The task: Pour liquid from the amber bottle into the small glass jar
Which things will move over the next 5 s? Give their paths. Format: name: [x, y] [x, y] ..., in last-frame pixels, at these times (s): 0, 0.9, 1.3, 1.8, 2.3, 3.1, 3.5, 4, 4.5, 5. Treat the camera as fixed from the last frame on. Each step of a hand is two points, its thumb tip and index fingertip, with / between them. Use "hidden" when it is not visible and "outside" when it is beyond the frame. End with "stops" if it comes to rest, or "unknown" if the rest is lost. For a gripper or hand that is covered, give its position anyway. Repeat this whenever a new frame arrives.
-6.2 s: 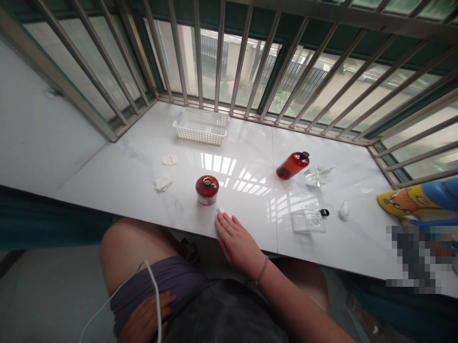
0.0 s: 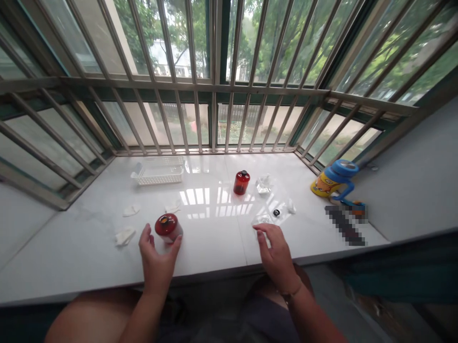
squat amber bottle: [168, 229] [197, 231] stops
small clear glass jar: [262, 223] [262, 223] [262, 223] [262, 223] [262, 223] [256, 233] [221, 271] [219, 275] [217, 274] [214, 273]
white jar cap: [291, 207] [292, 208] [298, 201] [277, 214] [269, 221] [259, 228] [225, 265] [225, 269] [223, 268] [220, 266]
left hand: [180, 236]/[148, 226] [206, 235]/[194, 219] [206, 235]/[194, 219] [207, 235]/[194, 219] [206, 235]/[194, 218] [226, 281]/[216, 254] [225, 279]/[216, 253] [224, 281]/[217, 256] [221, 282]/[214, 256] [224, 282]/[211, 255]
right hand: [260, 234]/[254, 229] [299, 211]/[288, 207] [296, 206]/[294, 198] [280, 215]/[275, 210] [273, 219]/[268, 216] [253, 238]/[256, 222] [223, 290]/[222, 254] [229, 277]/[223, 261] [224, 286]/[230, 267] [224, 290]/[226, 258]

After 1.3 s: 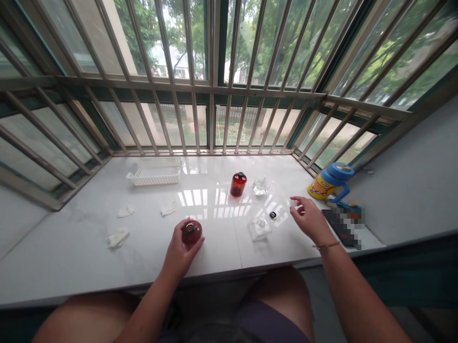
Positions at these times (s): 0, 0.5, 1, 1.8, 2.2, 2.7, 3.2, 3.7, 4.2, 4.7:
small clear glass jar: [259, 229] [259, 229] [259, 229] [250, 236] [213, 275] [211, 279] [209, 278] [205, 277] [209, 280] [213, 282]
white jar cap: [293, 203] [272, 217] [264, 224] [253, 230] [217, 267] [216, 271] [213, 270] [210, 267] [213, 270] [219, 272]
left hand: [200, 238]/[188, 221] [201, 238]/[188, 221] [201, 238]/[189, 220] [219, 284]/[210, 257] [218, 283]/[209, 256] [217, 285]/[211, 259] [214, 286]/[207, 260] [217, 286]/[205, 258] [214, 286]/[207, 260] [217, 291]/[211, 264]
right hand: [291, 208]/[290, 200] [275, 218]/[270, 213] [268, 221]/[263, 219] [248, 241]/[251, 224] [215, 294]/[216, 258] [222, 281]/[216, 265] [216, 290]/[223, 270] [216, 294]/[220, 261] [217, 287]/[215, 263] [219, 289]/[227, 247]

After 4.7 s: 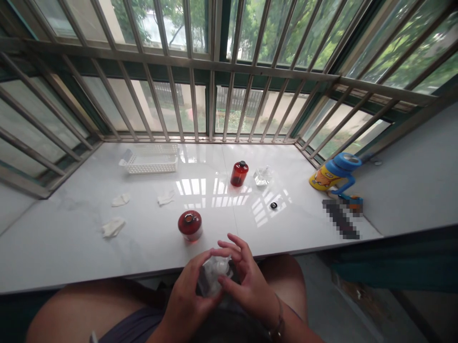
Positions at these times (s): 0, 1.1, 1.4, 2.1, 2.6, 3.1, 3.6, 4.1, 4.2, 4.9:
squat amber bottle: [190, 226] [190, 226] [190, 226] [190, 222] [214, 234] stops
small clear glass jar: [214, 275] [216, 274] [218, 260] [246, 196] [243, 194] stops
white jar cap: [221, 268] [223, 268] [223, 258] [247, 191] stops
black bottle cap: [273, 206] [273, 206] [273, 206] [273, 206] [275, 204] [228, 229] [217, 232] [213, 230] stops
left hand: [217, 282]/[211, 255] [218, 279]/[211, 253] [218, 266]/[214, 246] [203, 219]/[188, 201] [225, 237]/[221, 224] [222, 239]/[224, 226] [223, 239]/[224, 230] [223, 237]/[219, 218] stops
right hand: [220, 281]/[228, 238] [218, 279]/[230, 263] [218, 267]/[226, 254] [247, 192]/[252, 185] [272, 205]/[271, 201] [230, 235]/[225, 226] [220, 237]/[215, 228] [218, 239]/[210, 228] [218, 241]/[212, 228] [225, 244]/[230, 230]

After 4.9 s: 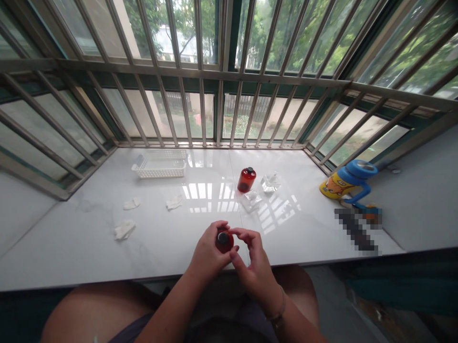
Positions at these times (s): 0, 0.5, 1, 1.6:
left hand: [233, 248]/[226, 225] [232, 248]/[226, 225] [233, 246]/[225, 224] [227, 242]/[214, 223]
right hand: [234, 252]/[238, 238] [230, 255]/[234, 236] [228, 245]/[231, 232] [224, 242]/[228, 238]

